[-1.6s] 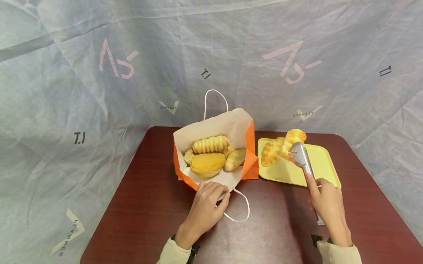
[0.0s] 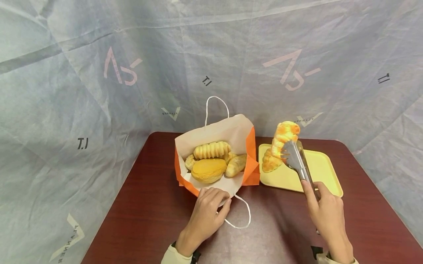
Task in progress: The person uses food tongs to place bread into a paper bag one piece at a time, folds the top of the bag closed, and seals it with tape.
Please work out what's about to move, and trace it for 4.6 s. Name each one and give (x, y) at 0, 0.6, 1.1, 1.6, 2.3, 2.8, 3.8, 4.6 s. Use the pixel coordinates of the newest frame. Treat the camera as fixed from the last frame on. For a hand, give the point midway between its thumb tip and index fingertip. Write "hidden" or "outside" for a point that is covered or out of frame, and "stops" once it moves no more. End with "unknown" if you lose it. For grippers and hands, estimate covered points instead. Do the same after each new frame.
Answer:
metal food tongs: (302, 171) (306, 170) (307, 170) (308, 167) (276, 164) (254, 163) (258, 156) (261, 154)
small orange-topped croissant: (285, 139) (288, 135) (288, 133) (288, 128) (251, 130) (224, 134) (232, 130) (239, 128)
left hand: (231, 200) (231, 200) (231, 201) (231, 201) (231, 200) (231, 197) (229, 180) (230, 182)
right hand: (307, 186) (309, 185) (310, 186) (311, 183) (283, 182) (262, 178) (266, 169) (272, 171)

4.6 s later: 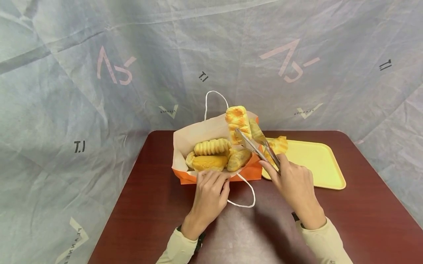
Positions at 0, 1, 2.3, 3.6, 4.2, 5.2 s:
metal food tongs: (260, 150) (312, 158) (306, 172) (284, 160) (281, 161) (284, 164)
small orange-topped croissant: (238, 124) (240, 146) stops
right hand: (273, 166) (317, 167) (309, 184) (288, 170) (285, 171) (287, 175)

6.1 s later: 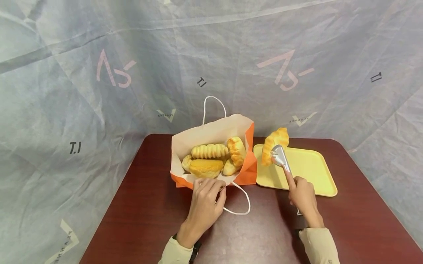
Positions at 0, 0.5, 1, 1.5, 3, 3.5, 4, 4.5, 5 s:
metal food tongs: (286, 167) (287, 166) (287, 166) (289, 164) (276, 156) (261, 153) (248, 157) (243, 162) (238, 164)
large golden croissant: (274, 145) (274, 143) (273, 140) (275, 135) (255, 123) (239, 124) (225, 129) (214, 136) (209, 139)
right hand: (289, 181) (291, 182) (293, 183) (295, 183) (284, 177) (269, 173) (259, 176) (254, 180) (249, 179)

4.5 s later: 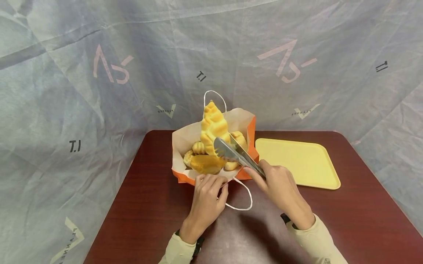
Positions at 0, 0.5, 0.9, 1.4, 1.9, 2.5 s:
metal food tongs: (244, 158) (240, 159) (240, 157) (255, 155) (307, 184) (294, 204)
large golden croissant: (215, 132) (210, 135) (213, 137) (221, 147) stops
right hand: (256, 175) (250, 175) (252, 172) (266, 172) (313, 193) (307, 218)

